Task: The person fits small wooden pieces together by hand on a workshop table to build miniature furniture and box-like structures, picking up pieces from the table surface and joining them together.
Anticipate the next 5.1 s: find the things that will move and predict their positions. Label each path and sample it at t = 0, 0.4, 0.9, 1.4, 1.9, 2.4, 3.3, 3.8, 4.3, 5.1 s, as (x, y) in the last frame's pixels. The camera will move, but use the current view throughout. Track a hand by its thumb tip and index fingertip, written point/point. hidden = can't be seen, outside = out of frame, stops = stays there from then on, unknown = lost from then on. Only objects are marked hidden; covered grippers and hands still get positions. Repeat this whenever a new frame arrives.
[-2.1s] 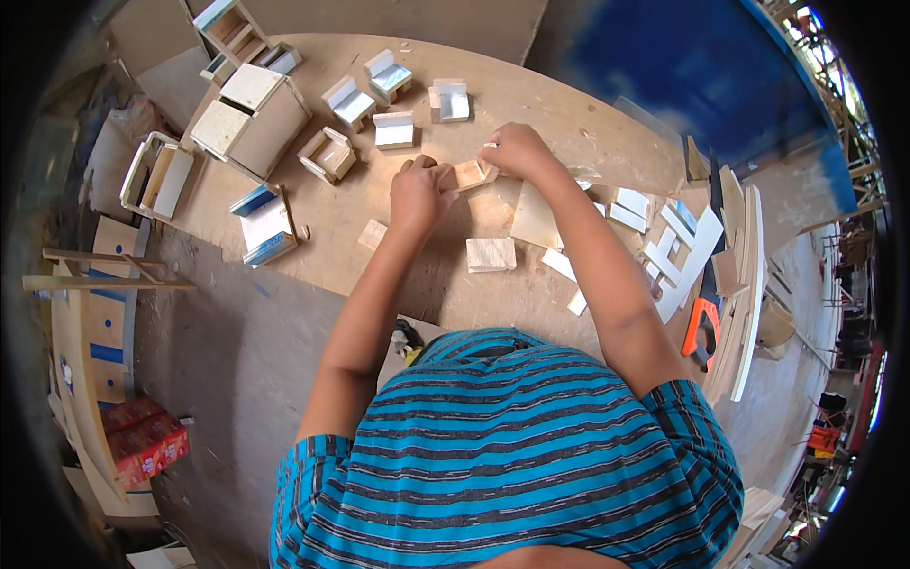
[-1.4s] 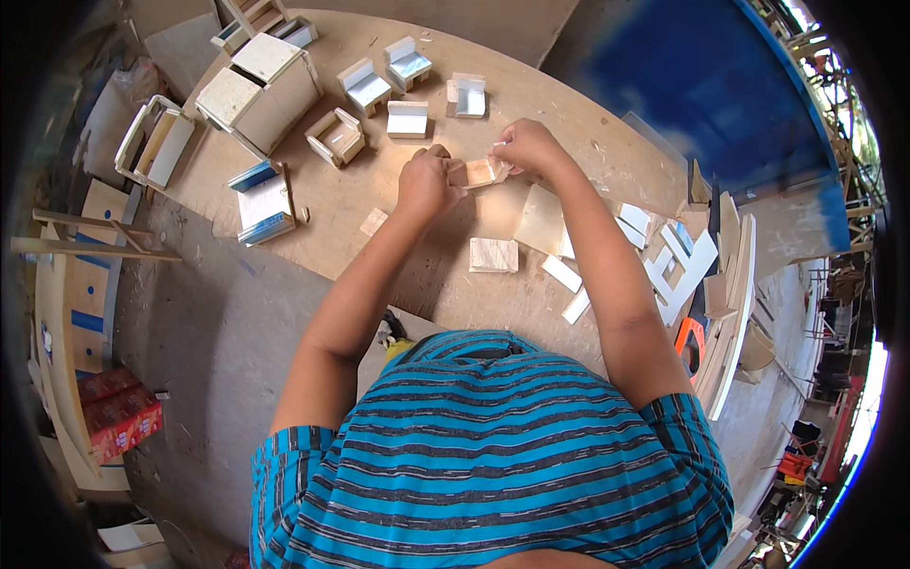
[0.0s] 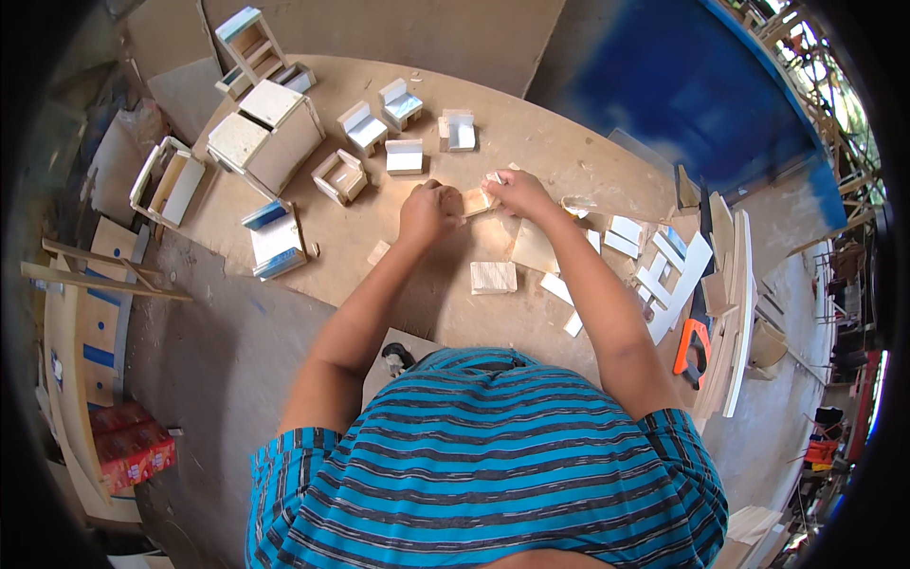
L-shaped wooden strip with end block: (476, 201) (485, 176) (503, 185) (505, 216) (516, 219) (508, 233) (506, 228) (486, 206) (477, 199) (473, 215)
left hand: (459, 223)/(455, 197) (466, 204)/(461, 171) (487, 201)/(483, 173) (484, 228)/(501, 206) (493, 231)/(509, 213) (486, 236)/(499, 202) (496, 219)/(503, 174) (468, 216)/(476, 165) (472, 212)/(470, 175) (485, 221)/(475, 208)
right hand: (482, 182)/(492, 188) (506, 197)/(508, 163) (533, 216)/(535, 181) (536, 268)/(553, 255) (527, 255)/(557, 201) (510, 262)/(531, 205) (504, 254)/(516, 202) (489, 224)/(492, 182) (475, 201)/(462, 182) (471, 212)/(473, 200)

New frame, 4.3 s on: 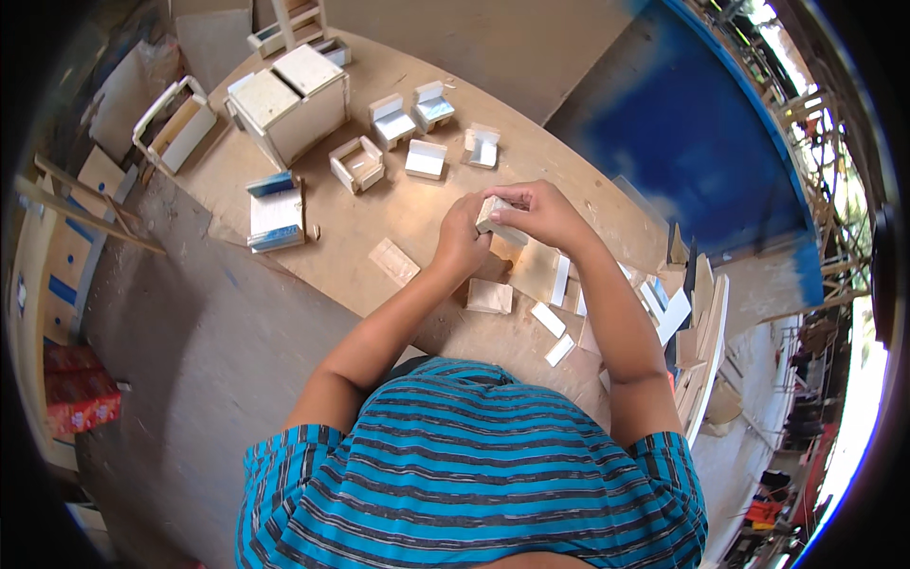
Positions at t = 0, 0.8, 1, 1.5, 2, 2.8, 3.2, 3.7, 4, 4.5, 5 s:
L-shaped wooden strip with end block: (492, 216) (473, 229) (474, 228) (489, 229) (489, 229) (476, 224) (474, 219) (495, 207) (464, 230) (471, 205) (468, 215)
left hand: (482, 228)/(489, 192) (496, 239)/(488, 225) (496, 238)/(490, 226) (506, 241)/(497, 226) (506, 245)/(494, 231) (506, 235)/(499, 211) (502, 230)/(495, 205) (498, 220)/(493, 210) (485, 217)/(485, 207) (474, 198)/(489, 170) (410, 221)/(405, 194)
right hand: (493, 218)/(483, 197) (487, 228)/(489, 217) (488, 229)/(492, 220) (508, 233)/(506, 223) (503, 234)/(500, 224) (496, 228)/(485, 206) (503, 234)/(492, 225) (505, 234)/(494, 172) (551, 132)/(543, 115) (473, 250)/(500, 189) (485, 251)/(496, 203)

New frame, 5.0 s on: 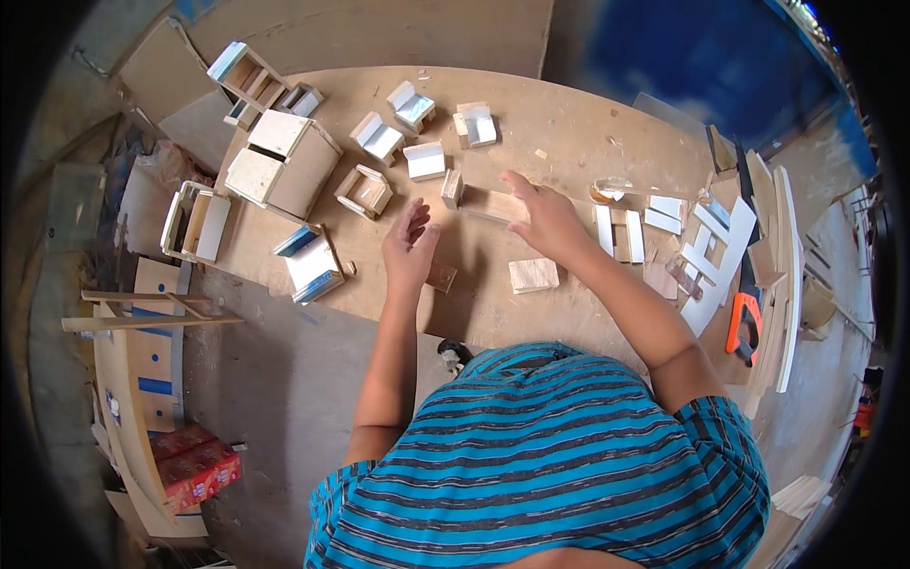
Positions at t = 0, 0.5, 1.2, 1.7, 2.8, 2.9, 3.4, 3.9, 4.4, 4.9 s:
L-shaped wooden strip with end block: (482, 202) (474, 208) (465, 206) (460, 205) (470, 207) (470, 207) (497, 211) stops
small rectangular wooden block: (441, 276) (441, 276) (441, 276) (441, 276) (441, 276) (441, 276) (435, 276) (480, 282) (503, 273) (449, 273)
left hand: (433, 226)/(421, 202) (444, 227)/(436, 206) (440, 224)/(439, 215) (444, 222)/(440, 215) (428, 227)/(429, 205) (425, 229)/(426, 202) (424, 294)/(421, 254) (478, 302)/(457, 261) (505, 299)/(489, 258) (445, 296)/(433, 265)
right hand: (517, 228)/(509, 178) (497, 227)/(483, 178) (487, 224)/(465, 207) (479, 225)/(461, 218) (478, 216)/(466, 178) (477, 214)/(468, 175) (539, 275)/(536, 250) (499, 298)/(503, 229) (568, 251)/(556, 228) (636, 199)/(654, 182)

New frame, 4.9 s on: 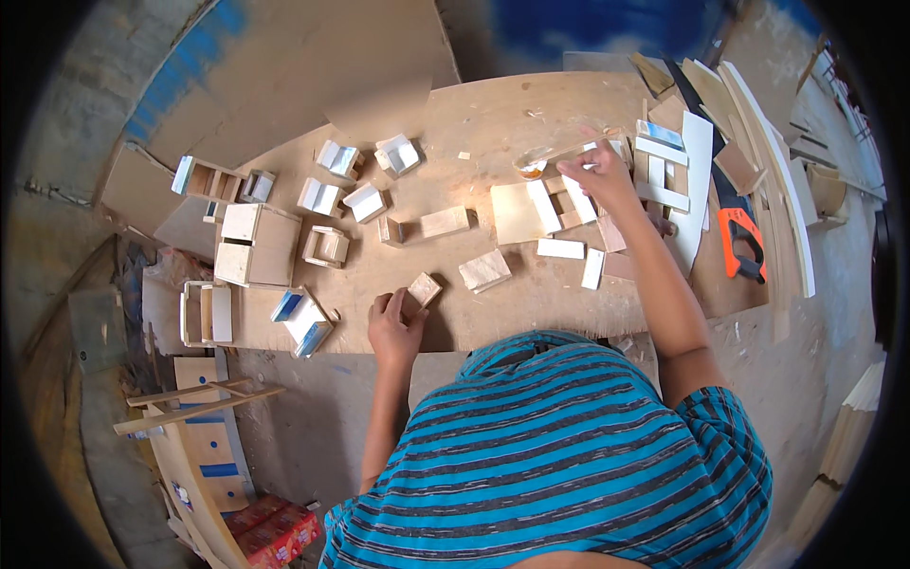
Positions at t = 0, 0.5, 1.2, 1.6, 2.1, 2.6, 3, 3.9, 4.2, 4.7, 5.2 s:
L-shaped wooden strip with end block: (427, 225) (427, 225) (427, 225) (427, 225) (427, 225) (407, 230) (398, 229) (358, 238) (360, 241) (363, 237) (366, 236)
thin wooden glue stick: (572, 151) (569, 137) (578, 140) (571, 139) (595, 155) (551, 176) (547, 178) (407, 187) (404, 188) (402, 189) (407, 250)
left hand: (423, 314)/(403, 290) (448, 246)/(444, 209) (530, 186)/(515, 159) (528, 181)/(521, 164) (499, 211)/(484, 173) (458, 238)/(454, 200) (450, 231)/(441, 199) (381, 240)/(356, 211) (381, 236)/(360, 211) stops
right hand: (564, 161)/(582, 135) (548, 142)/(553, 142) (564, 136)/(569, 150) (574, 120)/(576, 140) (622, 133)/(613, 145) (569, 163)/(556, 170) (573, 160)/(555, 171) (440, 162)/(426, 171) (435, 163)/(422, 172) (431, 170)/(421, 172) (432, 250)/(419, 229)

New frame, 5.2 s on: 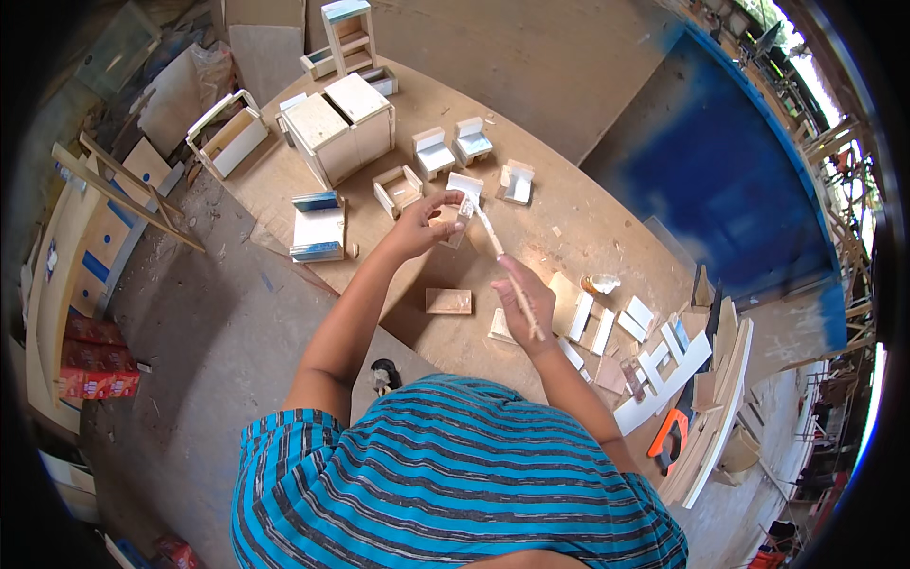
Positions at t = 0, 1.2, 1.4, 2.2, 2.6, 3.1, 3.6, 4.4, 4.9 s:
thin wooden glue stick: (508, 272) (525, 256) (519, 255) (509, 256) (538, 271) (649, 290) (638, 295) stops
left hand: (461, 227)/(458, 196) (460, 227)/(459, 196) (459, 227)/(458, 195) (456, 227)/(457, 196) (456, 229)/(459, 196) (444, 227)/(445, 194) (404, 246)/(403, 218) (439, 312)/(436, 285) (451, 328)/(444, 297)
right hand: (502, 281)/(504, 257) (550, 267)/(530, 251) (544, 261)/(522, 248) (534, 261)/(519, 247) (567, 287)/(549, 274) (649, 280)/(642, 285) (644, 285)/(677, 267) (466, 319)/(477, 266) (466, 246)/(494, 172)

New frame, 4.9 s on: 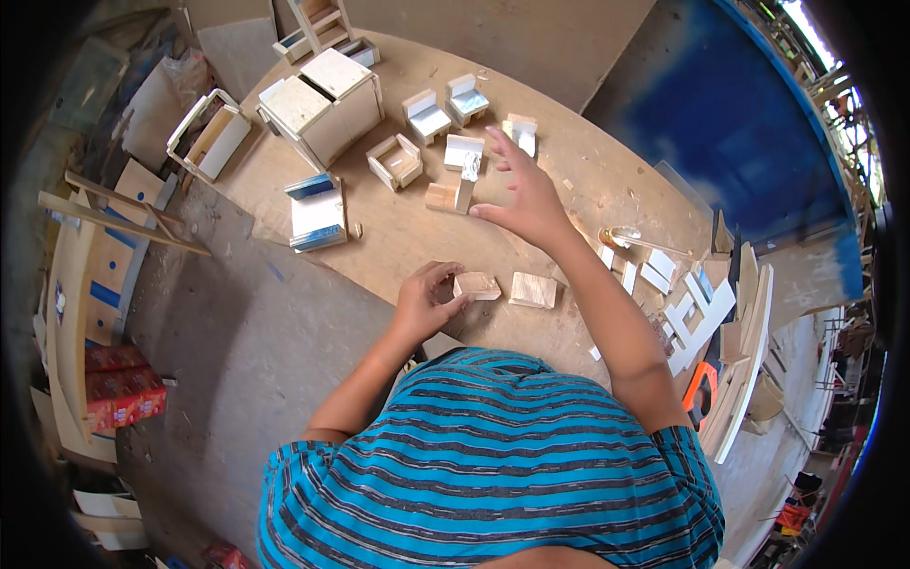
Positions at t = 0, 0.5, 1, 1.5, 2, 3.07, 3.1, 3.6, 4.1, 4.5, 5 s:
L-shaped wooden strip with end block: (459, 192) (472, 191) (490, 200) (504, 215) (499, 215) (508, 218) (508, 218) (513, 217) (513, 218) (514, 218) (494, 211)
small rectangular wooden block: (476, 286) (459, 293) (459, 293) (459, 293) (459, 293) (578, 226) (577, 226) (566, 227) stops
left hand: (469, 299)/(459, 267) (438, 239)/(406, 203) (460, 213)/(431, 180) (468, 226)/(447, 178) (455, 241)/(445, 184) (449, 235)/(450, 196) (450, 235)/(451, 196) (460, 233)/(463, 198) (465, 234)/(468, 206) (471, 244)/(474, 211) (526, 238)/(543, 207)
right hand: (476, 211)/(496, 129) (480, 206)/(500, 143) (505, 214)/(534, 153) (525, 236)/(523, 174) (516, 240)/(515, 209) (568, 228)/(588, 212) (571, 227)/(589, 210) (564, 229)/(578, 215) (561, 218)/(571, 215) (565, 219)/(572, 217) (556, 242)/(563, 217)

